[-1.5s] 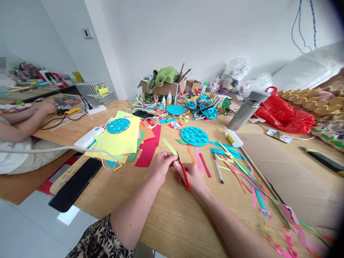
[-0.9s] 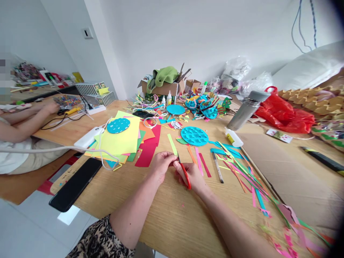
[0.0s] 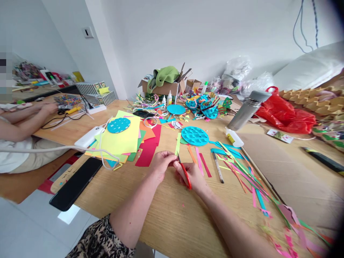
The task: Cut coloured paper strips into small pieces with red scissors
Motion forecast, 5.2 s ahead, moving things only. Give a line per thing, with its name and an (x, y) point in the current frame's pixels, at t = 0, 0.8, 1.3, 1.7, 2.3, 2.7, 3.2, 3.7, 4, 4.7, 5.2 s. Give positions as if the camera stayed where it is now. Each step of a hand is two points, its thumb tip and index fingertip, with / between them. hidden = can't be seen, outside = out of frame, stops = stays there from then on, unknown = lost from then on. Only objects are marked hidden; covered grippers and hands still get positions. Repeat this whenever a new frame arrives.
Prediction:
light green paper strip: (178, 144) (181, 146) (183, 147) (185, 147) (185, 148) (190, 152) (191, 158) (191, 155) (191, 155) (192, 158) (189, 167)

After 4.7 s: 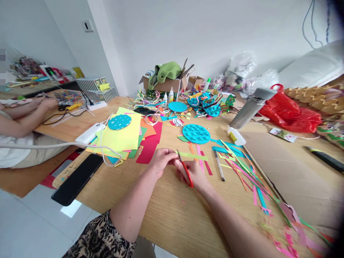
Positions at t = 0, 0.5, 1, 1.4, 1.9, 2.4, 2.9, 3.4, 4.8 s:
light green paper strip: (193, 156) (191, 165) stops

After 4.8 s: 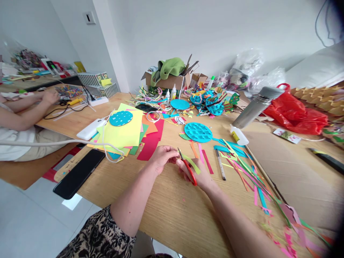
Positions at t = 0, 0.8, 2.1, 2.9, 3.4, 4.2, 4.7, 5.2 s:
left hand: (180, 153)/(178, 154) (180, 153)/(178, 154) (181, 153)/(179, 154) (181, 153)/(178, 154) (180, 153)/(178, 154) (178, 152)/(177, 153) (178, 152)/(177, 153) (170, 156)/(169, 161)

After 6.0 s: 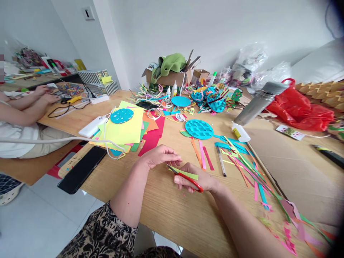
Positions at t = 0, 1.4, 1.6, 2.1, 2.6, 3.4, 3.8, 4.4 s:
red scissors: (187, 179) (183, 167) (184, 166) (184, 167) (185, 166) (189, 164) stops
light green paper strip: (185, 173) (171, 135) (170, 135) (171, 135) (170, 136) (172, 138) (171, 138) (170, 140)
left hand: (181, 157)/(182, 162) (174, 139)/(171, 141) (172, 138)/(170, 140) (174, 139)/(171, 140) (176, 142)/(173, 144) (181, 146)/(176, 149) (181, 147)/(177, 149) (181, 149)/(179, 151)
right hand: (174, 181)/(181, 191) (171, 162)/(178, 176) (172, 159)/(180, 175) (171, 160)/(178, 175) (173, 158)/(181, 174) (176, 155)/(180, 170) stops

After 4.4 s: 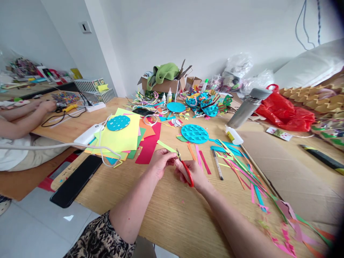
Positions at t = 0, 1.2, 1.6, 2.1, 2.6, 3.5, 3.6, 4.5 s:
light green paper strip: (167, 146) (170, 144) (170, 144) (171, 144) (174, 143) (178, 145) (177, 144) (184, 147)

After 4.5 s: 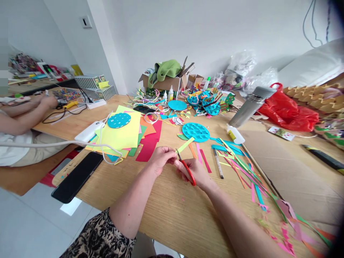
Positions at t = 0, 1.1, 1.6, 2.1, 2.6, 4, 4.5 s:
light green paper strip: (185, 145) (190, 150) (191, 156) (191, 157) (190, 159) (189, 162) (189, 162)

